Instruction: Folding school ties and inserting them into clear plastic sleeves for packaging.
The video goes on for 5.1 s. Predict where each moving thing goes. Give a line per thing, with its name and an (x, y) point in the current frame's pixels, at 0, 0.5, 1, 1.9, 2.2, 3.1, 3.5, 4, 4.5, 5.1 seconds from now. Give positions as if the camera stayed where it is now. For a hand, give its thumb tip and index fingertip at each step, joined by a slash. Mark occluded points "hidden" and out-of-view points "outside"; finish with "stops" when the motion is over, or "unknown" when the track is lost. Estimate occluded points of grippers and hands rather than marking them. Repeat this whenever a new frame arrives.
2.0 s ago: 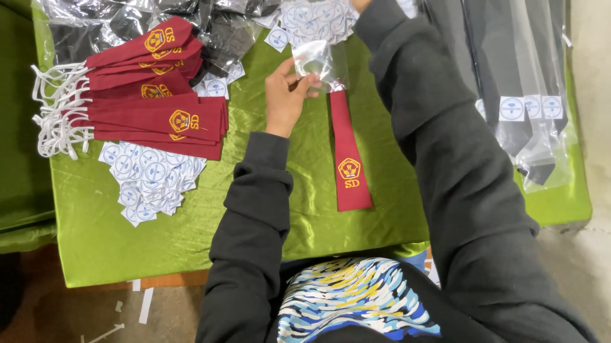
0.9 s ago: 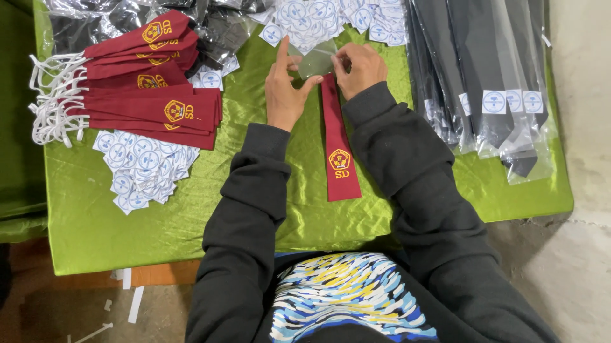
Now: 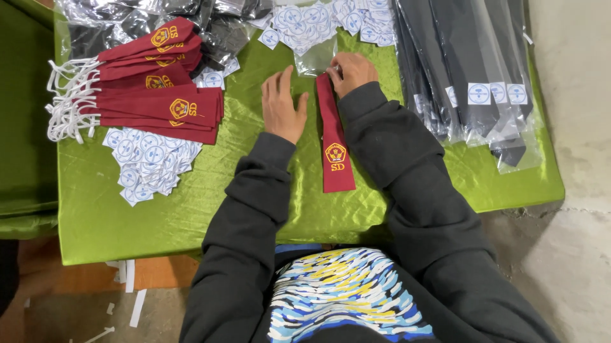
red school tie with yellow SD emblem: (332, 133) (335, 133) (332, 128) (331, 129) (330, 127) (331, 112) (331, 117) (312, 137) (439, 71) (389, 82)
clear plastic sleeve: (313, 46) (314, 43) (313, 48) (320, 96) (319, 109) (326, 113) (327, 121) (312, 141) (443, 82) (403, 90)
left hand: (306, 94)/(293, 70) (325, 115)/(317, 97) (322, 109)/(314, 98) (343, 182)/(326, 162) (342, 181)/(328, 161) (331, 182)/(337, 179) (337, 187)/(325, 169) (326, 157)/(307, 122) (361, 233)/(370, 205) (331, 181)/(330, 160)
right hand: (329, 67)/(335, 67) (332, 62)/(337, 66) (331, 64)/(336, 68) (349, 130)/(351, 131) (354, 174)/(356, 173) (342, 168)/(343, 163) (347, 168)/(349, 169) (360, 183)/(350, 157) (467, 57)/(468, 43) (416, 62)/(406, 48)

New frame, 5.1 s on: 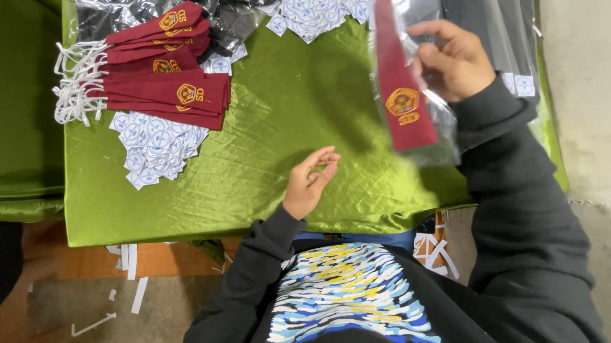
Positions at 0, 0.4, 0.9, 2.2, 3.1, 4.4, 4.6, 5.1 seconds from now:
red school tie with yellow SD emblem: (395, 69) (285, 3) (228, 4) (243, 3) stops
clear plastic sleeve: (409, 78) (298, 16) (240, 13) (251, 13) stops
red school tie with yellow SD emblem: (166, 92) (166, 92) (166, 92) (166, 92) (177, 88) (319, 84) (322, 86) (311, 89)
left hand: (334, 168)/(333, 148) (294, 54)/(256, 12) (250, 53)/(232, 34) (219, 93)/(207, 86) (214, 85)/(221, 94) (305, 97)/(278, 75) (327, 109)/(319, 80) (278, 99)/(270, 90)
right hand: (422, 50)/(413, 35) (370, 57)/(378, 23) (364, 71)/(358, 62) (361, 72)/(356, 68) (355, 79)/(347, 71) (360, 81)/(371, 57) (337, 97)/(335, 74) (350, 88)/(360, 75)

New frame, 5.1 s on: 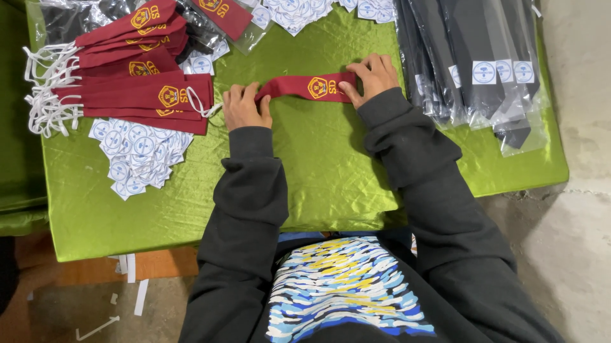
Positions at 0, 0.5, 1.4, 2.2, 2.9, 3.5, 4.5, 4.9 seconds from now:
red school tie with yellow SD emblem: (299, 86) (285, 94) (295, 95) (307, 117) (310, 126) (315, 111) (319, 123) (321, 114)
left hand: (265, 97)/(257, 88) (230, 79)/(230, 81) (291, 83)/(305, 88) (286, 91)/(280, 83) (311, 96)/(302, 76) (308, 130)/(303, 114) (311, 72)/(311, 65) (325, 100)/(328, 105)
right hand: (341, 82)/(351, 67) (339, 86)/(344, 72) (292, 64)/(287, 60) (312, 55)/(309, 34) (304, 59)/(305, 63) (316, 41)/(317, 45) (307, 55)/(307, 57) (310, 49)/(309, 51)

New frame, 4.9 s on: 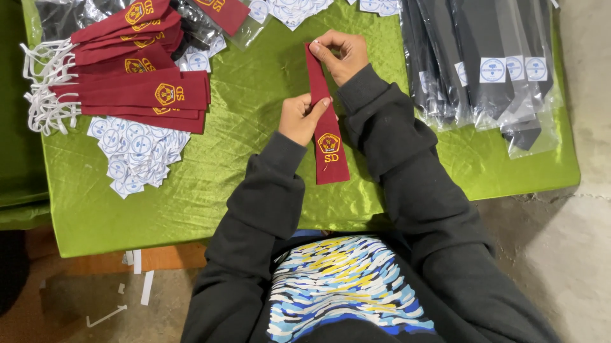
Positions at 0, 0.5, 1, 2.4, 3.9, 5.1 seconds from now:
left hand: (327, 99)/(331, 104) (324, 125)/(336, 122) (317, 128)/(301, 150) (338, 149)/(332, 117) (316, 64)/(308, 41) (332, 116)/(325, 91)
right hand: (312, 46)/(311, 48) (313, 42)/(316, 51) (313, 48)/(323, 58) (329, 79)/(321, 52) (310, 53)/(313, 55) (313, 51)/(315, 52)

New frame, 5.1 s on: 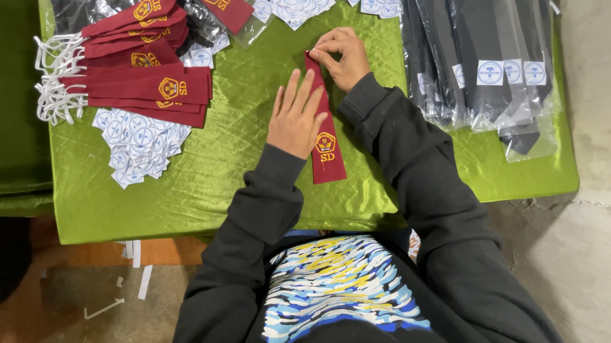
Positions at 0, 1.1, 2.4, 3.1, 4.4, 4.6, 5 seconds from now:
red school tie with yellow SD emblem: (321, 118) (325, 117) (328, 111) (323, 102) (326, 110) stops
left hand: (326, 116)/(320, 91) (364, 200)/(361, 152) (327, 85)/(327, 80) (319, 112)/(322, 106) (327, 123)/(323, 120) (328, 124)/(323, 126) (315, 113)/(306, 110)
right hand: (310, 52)/(312, 53) (310, 54)/(311, 54) (317, 43)/(316, 45) (324, 34)/(324, 40) (319, 42)/(321, 41) (316, 47)/(320, 50) (315, 49)/(320, 51)

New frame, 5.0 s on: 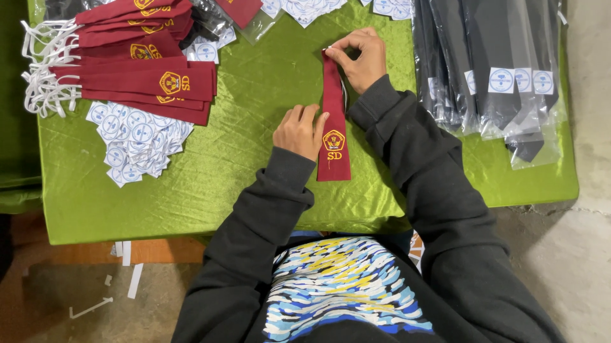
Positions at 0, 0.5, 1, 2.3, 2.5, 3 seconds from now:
left hand: (325, 115)/(316, 111) (322, 61)/(320, 44) (327, 62)/(324, 62) (338, 117)/(336, 122) (338, 124)/(335, 122) (333, 125)/(330, 121)
right hand: (326, 48)/(332, 51) (326, 48)/(330, 51) (325, 53)/(330, 56) (334, 36)/(333, 41) stops

